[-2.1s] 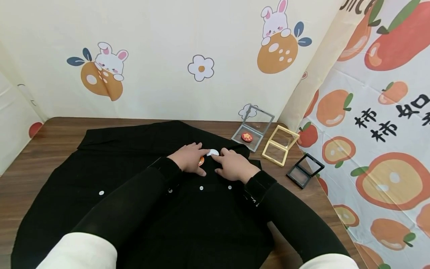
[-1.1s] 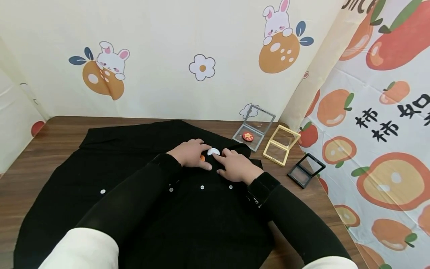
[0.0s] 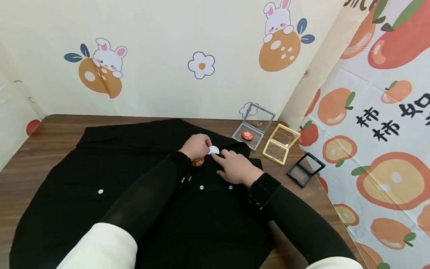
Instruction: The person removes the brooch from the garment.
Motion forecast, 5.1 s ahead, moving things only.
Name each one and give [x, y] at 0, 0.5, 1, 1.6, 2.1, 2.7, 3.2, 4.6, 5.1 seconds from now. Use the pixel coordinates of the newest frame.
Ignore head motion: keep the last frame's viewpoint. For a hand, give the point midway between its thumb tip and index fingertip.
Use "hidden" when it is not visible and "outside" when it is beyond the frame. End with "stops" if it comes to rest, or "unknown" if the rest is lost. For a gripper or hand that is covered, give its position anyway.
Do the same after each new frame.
purple round badge with white back: [214, 150] [211, 150] [208, 149] [207, 149] [208, 143] [199, 140] [198, 147] [202, 157] [204, 158]
left hand: [209, 149] [207, 149] [204, 148] [203, 146] [202, 142] [192, 140] [190, 150] [193, 161] [194, 162]
right hand: [213, 163] [214, 165] [214, 165] [214, 166] [214, 157] [210, 144] [201, 148] [202, 161] [202, 160]

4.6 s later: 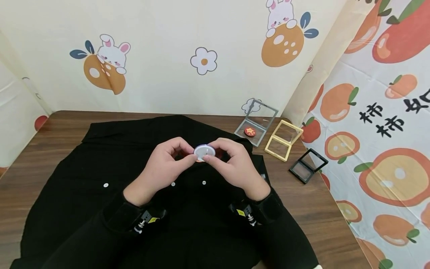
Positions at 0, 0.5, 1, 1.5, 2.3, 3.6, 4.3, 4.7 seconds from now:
purple round badge with white back: [204, 152] [205, 153] [206, 153] [205, 153] [204, 152] [203, 157] [210, 169] [212, 178]
left hand: [195, 156] [196, 157] [197, 158] [197, 158] [196, 157] [197, 159] [202, 167] [186, 155]
right hand: [203, 156] [204, 155] [204, 155] [204, 154] [203, 154] [203, 156] [208, 169] [209, 178]

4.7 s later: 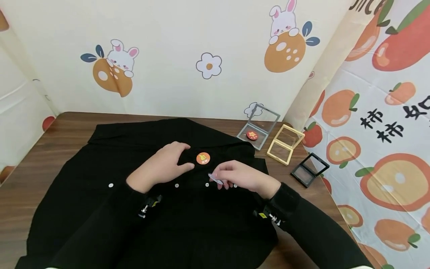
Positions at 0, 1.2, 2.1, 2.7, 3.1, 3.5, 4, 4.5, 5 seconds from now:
purple round badge with white back: [216, 179] [278, 140] hidden hidden hidden hidden [280, 148] stops
right hand: [213, 179] [280, 144] [280, 152] [280, 152] unknown

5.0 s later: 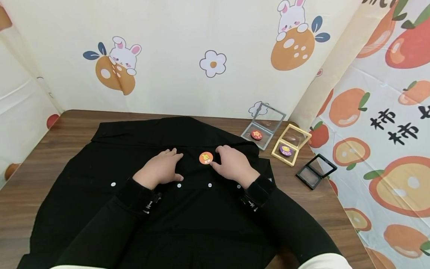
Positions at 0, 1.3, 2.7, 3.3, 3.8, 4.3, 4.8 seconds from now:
orange round badge with white back: [206, 158] [204, 158] [204, 151] stops
right hand: [213, 158] [207, 160] [207, 153] [208, 150] [208, 146] [205, 155] [205, 156]

